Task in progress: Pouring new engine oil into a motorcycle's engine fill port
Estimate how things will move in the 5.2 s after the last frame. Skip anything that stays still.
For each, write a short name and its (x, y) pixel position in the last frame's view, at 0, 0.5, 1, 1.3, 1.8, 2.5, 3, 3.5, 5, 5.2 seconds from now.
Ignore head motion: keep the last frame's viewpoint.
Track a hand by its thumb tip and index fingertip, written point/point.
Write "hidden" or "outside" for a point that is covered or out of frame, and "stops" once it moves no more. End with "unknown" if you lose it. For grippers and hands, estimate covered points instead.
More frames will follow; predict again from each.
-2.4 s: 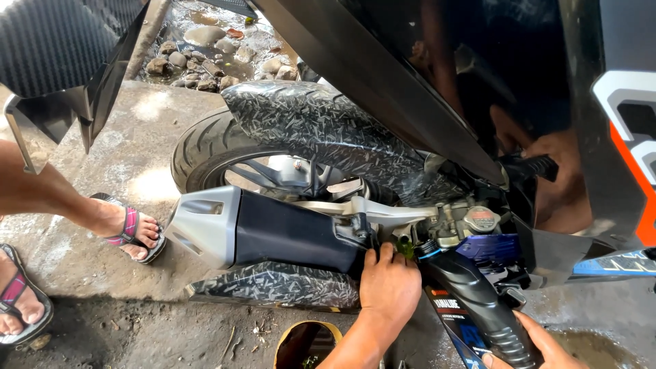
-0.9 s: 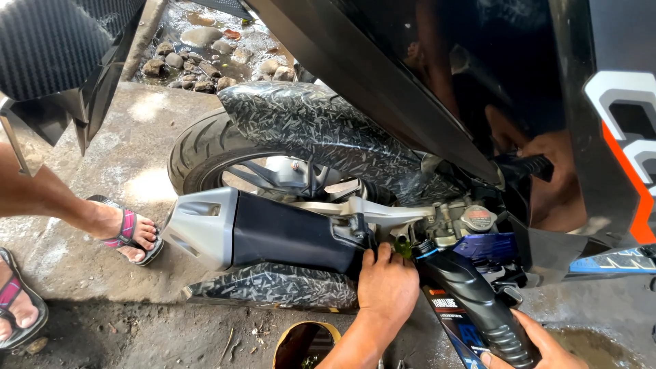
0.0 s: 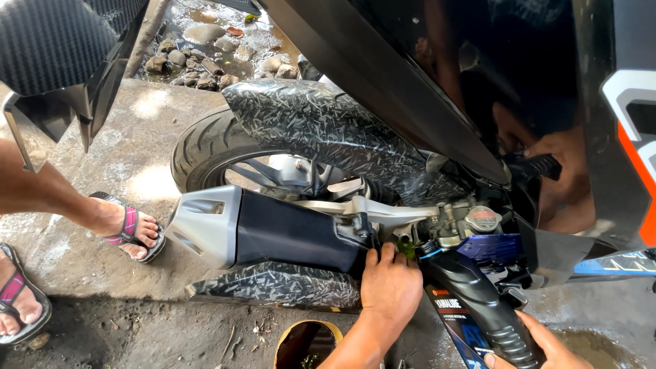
right hand: (488, 355)/(501, 310) (486, 351)/(504, 311) (487, 353)/(507, 310) (488, 355)/(504, 311) (485, 352)/(507, 313) (485, 351)/(501, 312) (489, 356)/(503, 311) (490, 354)/(512, 312) stops

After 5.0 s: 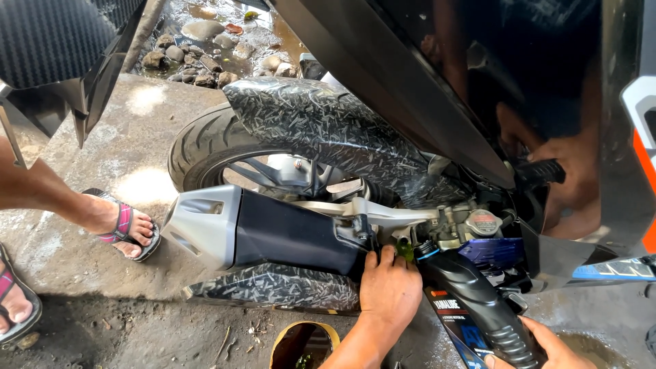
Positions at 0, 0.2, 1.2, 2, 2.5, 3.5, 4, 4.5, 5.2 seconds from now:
right hand: (484, 357)/(512, 317) (484, 358)/(512, 317) (485, 358)/(514, 315) (485, 354)/(516, 317) (486, 357)/(516, 317) (493, 356)/(506, 314) (492, 358)/(510, 316) (505, 368)/(511, 316) (504, 351)/(497, 320)

